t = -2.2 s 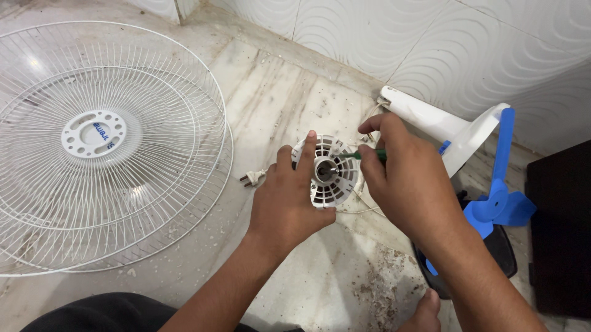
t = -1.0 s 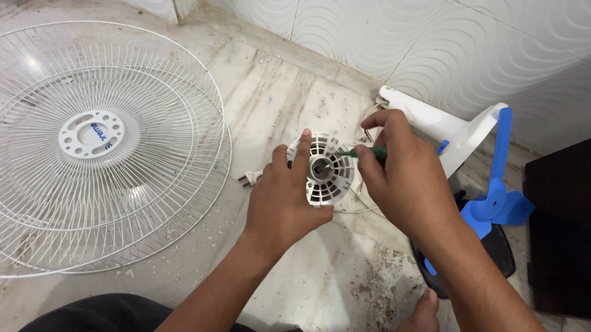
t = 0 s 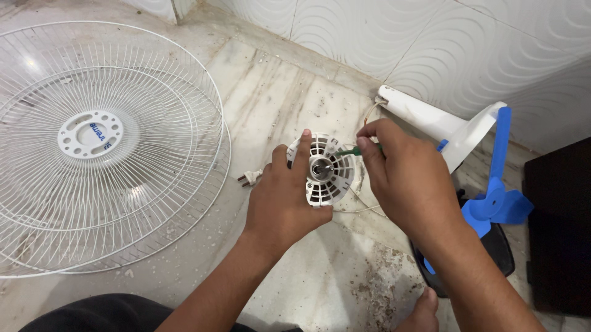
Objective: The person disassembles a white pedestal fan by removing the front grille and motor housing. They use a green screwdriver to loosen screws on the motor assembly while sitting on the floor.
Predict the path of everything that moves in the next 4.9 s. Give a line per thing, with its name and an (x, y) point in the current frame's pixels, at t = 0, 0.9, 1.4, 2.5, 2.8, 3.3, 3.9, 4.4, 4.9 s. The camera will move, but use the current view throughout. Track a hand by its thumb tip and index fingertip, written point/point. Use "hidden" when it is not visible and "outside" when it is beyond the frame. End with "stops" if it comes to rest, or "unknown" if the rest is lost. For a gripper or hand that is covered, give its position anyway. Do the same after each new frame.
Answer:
green screwdriver: (356, 151) (354, 151) (353, 151) (354, 153) (358, 156) (367, 150) (337, 166) stops
left hand: (325, 214)/(304, 132) (325, 214)/(302, 132) (325, 214)/(302, 132) (326, 213)/(303, 131) (327, 213)/(304, 131) (325, 214)/(307, 133) (324, 216)/(318, 137) stops
right hand: (361, 147)/(367, 139) (360, 148)/(363, 139) (359, 157)/(359, 140) (356, 151)/(353, 131) (354, 163)/(356, 143) (351, 158)/(352, 148) (347, 175)/(333, 158) (349, 176)/(337, 163) (353, 174)/(339, 161)

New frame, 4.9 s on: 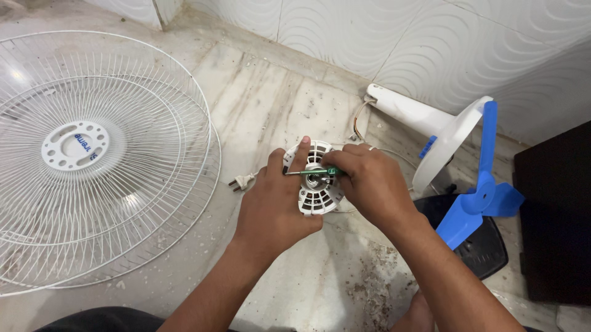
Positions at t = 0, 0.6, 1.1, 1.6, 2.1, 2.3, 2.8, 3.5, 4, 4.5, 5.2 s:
green screwdriver: (324, 172) (328, 171) (324, 174) (327, 171) (328, 171) (328, 172) (329, 171) (325, 174) (372, 130) (383, 147) (332, 239)
white fan motor housing: (314, 178) (316, 179) (315, 179) (315, 178) (315, 179) (315, 179) (316, 179) (316, 178) (306, 150) (305, 155) (312, 159)
small metal screw: hidden hidden hidden hidden hidden hidden hidden hidden (341, 143) (345, 156) (323, 260)
left hand: (315, 221)/(305, 138) (315, 219)/(307, 139) (316, 221)/(305, 139) (315, 222)/(305, 140) (315, 221)/(308, 139) (314, 221)/(307, 140) (315, 220)/(308, 140) (315, 218)/(306, 136) (316, 192)/(284, 122) (338, 172)/(329, 143) (320, 263)/(319, 258)
right hand: (341, 177)/(327, 164) (337, 179)/(326, 163) (339, 182)/(325, 166) (337, 181)/(323, 163) (340, 179)/(325, 160) (340, 179)/(328, 163) (339, 179)/(326, 162) (340, 176)/(327, 162) (347, 141)/(348, 148) (360, 151)/(359, 161) (327, 259)/(341, 264)

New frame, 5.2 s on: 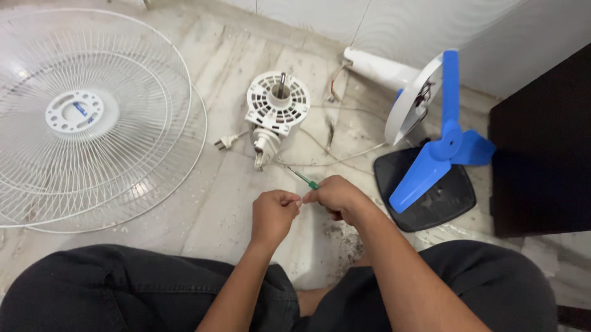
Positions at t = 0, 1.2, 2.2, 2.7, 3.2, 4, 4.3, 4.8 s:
green screwdriver: (308, 182) (320, 172) (321, 62) (312, 61) (310, 63) (308, 66) (305, 68) (300, 68)
white fan motor housing: (278, 102) (278, 102) (276, 87) stops
left hand: (298, 202)/(298, 199) (312, 205)/(307, 195) (284, 105)/(274, 67) (277, 98)/(270, 70) (280, 103)/(269, 78) (282, 97)/(270, 71) (282, 96)/(270, 70) (283, 98)/(275, 64)
right hand: (305, 200)/(317, 203) (315, 187)/(321, 193) (320, 66)/(321, 63) (314, 61)/(316, 56) (305, 64)/(310, 60) (304, 70)/(307, 64) (305, 77)/(303, 70) (295, 57)/(304, 66)

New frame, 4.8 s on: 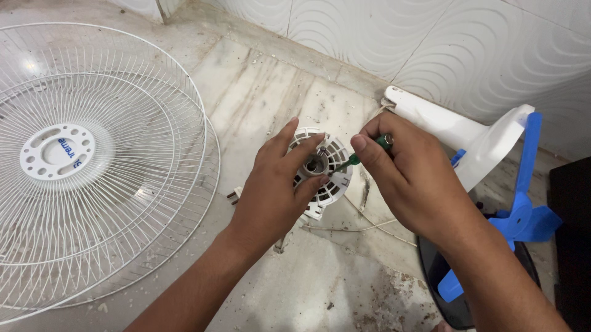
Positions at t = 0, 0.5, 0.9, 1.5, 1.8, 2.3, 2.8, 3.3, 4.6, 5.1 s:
right hand: (354, 143)/(363, 151) (349, 154)/(358, 143) (348, 160)/(359, 149) (342, 140)/(359, 149) (334, 147)/(349, 160) (349, 141)/(358, 139) (342, 148)/(356, 141) (352, 147)/(358, 141) (357, 153)/(358, 140) (350, 154)/(347, 137)

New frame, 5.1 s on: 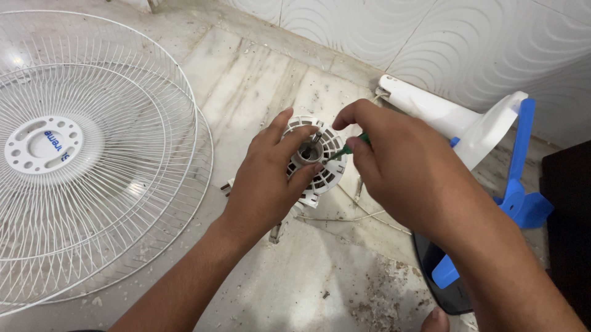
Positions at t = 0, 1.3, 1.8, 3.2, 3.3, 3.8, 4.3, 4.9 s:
right hand: (345, 139)/(342, 123) (357, 140)/(353, 126) (353, 142)/(347, 126) (350, 141)/(355, 125) (348, 145)/(351, 120) (356, 135)/(362, 124) (344, 141)/(348, 119) (347, 139)/(347, 125)

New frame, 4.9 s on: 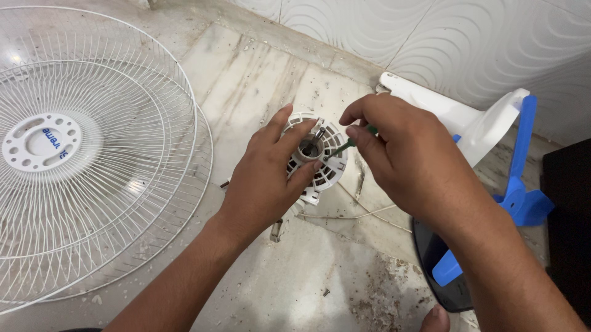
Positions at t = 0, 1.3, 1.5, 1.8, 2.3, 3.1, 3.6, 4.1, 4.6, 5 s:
green screwdriver: (354, 140) (358, 140) (357, 143) (360, 138) (368, 133) (364, 137) (356, 138) (354, 137) (351, 135) (355, 130)
right hand: (348, 135)/(349, 121) (346, 142)/(344, 118) (357, 137)/(349, 117) (349, 143)/(349, 122) (372, 128)/(365, 116) (366, 130)/(366, 117) (351, 133)/(355, 114) (348, 130)/(342, 116) (352, 131)/(351, 107) (362, 117)/(358, 97)

